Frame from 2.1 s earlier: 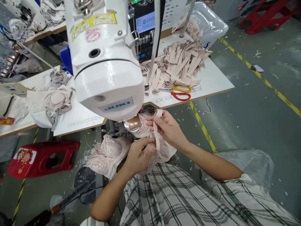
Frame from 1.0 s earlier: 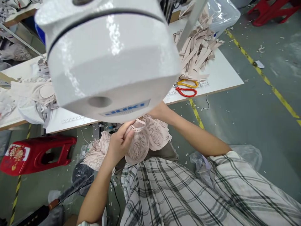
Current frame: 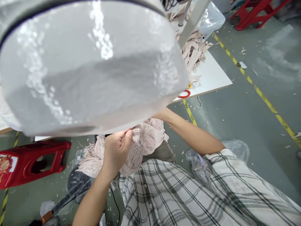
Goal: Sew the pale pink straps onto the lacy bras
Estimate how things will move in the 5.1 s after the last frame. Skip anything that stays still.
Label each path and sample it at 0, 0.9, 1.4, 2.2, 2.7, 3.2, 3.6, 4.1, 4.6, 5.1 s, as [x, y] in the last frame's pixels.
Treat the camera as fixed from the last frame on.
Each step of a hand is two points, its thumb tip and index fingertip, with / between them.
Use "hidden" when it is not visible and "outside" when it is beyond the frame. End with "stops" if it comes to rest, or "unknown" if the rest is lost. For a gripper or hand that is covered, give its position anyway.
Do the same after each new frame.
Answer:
left hand: [131, 131]/[134, 127] [130, 132]/[132, 127] [126, 134]/[128, 130] [121, 134]/[120, 128] [127, 132]/[128, 126] [125, 130]/[125, 124] [126, 129]/[125, 124] [125, 129]/[126, 125] [122, 130]/[122, 126] [116, 130]/[117, 130]

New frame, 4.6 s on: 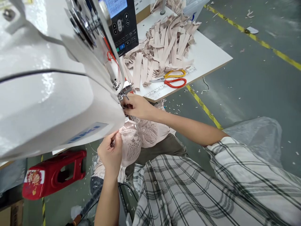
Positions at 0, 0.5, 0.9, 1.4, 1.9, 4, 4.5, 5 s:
pale pink lace bra: [142, 136] [137, 137] [135, 139] [135, 143] [159, 160] [180, 163] [186, 170] [174, 159]
pale pink strap: hidden hidden hidden [155, 136] [178, 205] hidden [158, 198] hidden
left hand: [118, 134]/[118, 130] [113, 135]/[115, 134] [111, 136]/[113, 138] [125, 144]/[120, 149] [130, 157]/[133, 163] unknown
right hand: [124, 110]/[123, 110] [121, 112]/[120, 112] [120, 114]/[118, 113] [147, 149]/[143, 147] [175, 213]/outside [160, 166]/[159, 165] [169, 213]/[164, 214] [152, 180]/[148, 177]

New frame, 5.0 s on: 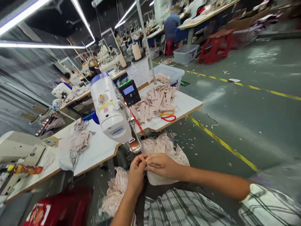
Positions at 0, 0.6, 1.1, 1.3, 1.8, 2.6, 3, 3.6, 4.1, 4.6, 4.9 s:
pale pink lace bra: [162, 157] [152, 151] [148, 147] [147, 146] [148, 152] [148, 152] [147, 153] [145, 153] [142, 153] [146, 148] [146, 146]
left hand: [147, 160]/[145, 163] [144, 158]/[144, 160] [140, 156]/[142, 156] [139, 155]/[141, 157] [140, 154]/[142, 153] [140, 151]/[141, 148] [137, 149]/[138, 149] [133, 153]/[136, 146] [131, 152]/[136, 147] [134, 150]/[136, 145] [134, 148]/[135, 143]
right hand: [148, 167]/[148, 170] [147, 163]/[147, 166] [144, 160]/[143, 163] [142, 159]/[140, 161] [142, 146]/[142, 149] [143, 151]/[143, 154] [138, 145]/[140, 148] [137, 144]/[137, 144] [140, 146]/[137, 143] [139, 139]/[135, 139] [138, 138]/[133, 137]

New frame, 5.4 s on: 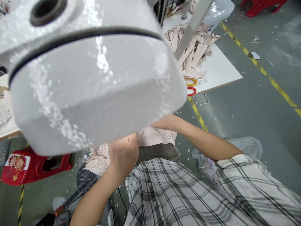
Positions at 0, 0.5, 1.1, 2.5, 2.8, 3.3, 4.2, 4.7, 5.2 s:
pale pink lace bra: [153, 136] [154, 134] [149, 137] [140, 148] [146, 147] [156, 143] [148, 149] [144, 148] [145, 148]
red and yellow scissors: [190, 87] [190, 87] [190, 87] [190, 87] [190, 87] [187, 84] [150, 158] [150, 160] [144, 159]
left hand: [132, 137]/[133, 129] [130, 136]/[133, 125] [127, 138]/[126, 129] [123, 146]/[128, 147] [130, 146]/[134, 149] [134, 141]/[134, 150] [133, 146]/[138, 149] [127, 144]/[130, 149] [128, 144]/[132, 148]
right hand: [139, 119]/[130, 114] [141, 117]/[131, 112] [140, 120]/[132, 111] [132, 149]/[131, 144] [134, 144]/[131, 141] [183, 89]/[177, 83] [155, 153]/[150, 144] [157, 160]/[151, 149] [150, 157]/[144, 146]

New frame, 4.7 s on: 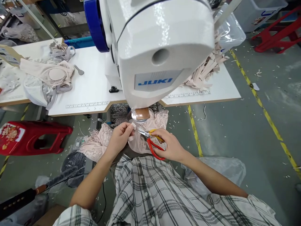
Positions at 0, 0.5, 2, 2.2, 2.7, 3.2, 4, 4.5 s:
pale pink lace bra: [147, 132] [147, 132] [158, 135] [161, 132] [154, 121] [155, 120] [156, 120] [154, 121]
pale pink strap: hidden hidden [158, 122] [158, 107] hidden hidden hidden hidden
red and yellow scissors: [151, 139] [147, 137] [193, 82] stops
left hand: [133, 124]/[133, 131] [133, 126]/[135, 131] [154, 127]/[149, 137] [149, 118]/[148, 126] [140, 116]/[140, 111] [140, 115]/[139, 112] stops
right hand: [154, 147]/[151, 136] [148, 143]/[145, 133] [161, 126]/[150, 127] [156, 110]/[157, 111] [146, 98]/[147, 98] stops

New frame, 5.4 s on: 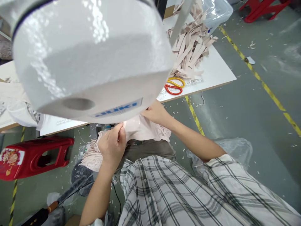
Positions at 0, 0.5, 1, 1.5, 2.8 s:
pale pink lace bra: [145, 129] [142, 134] [143, 140] [160, 134] [153, 152]
left hand: [121, 128]/[121, 124] [122, 131]/[122, 126] [109, 147]/[108, 146] [145, 143]/[140, 134] [143, 143]/[142, 142]
right hand: [135, 108]/[134, 106] [139, 118]/[140, 116] [154, 135]/[152, 123] [167, 150]/[166, 147] [152, 137]/[147, 134]

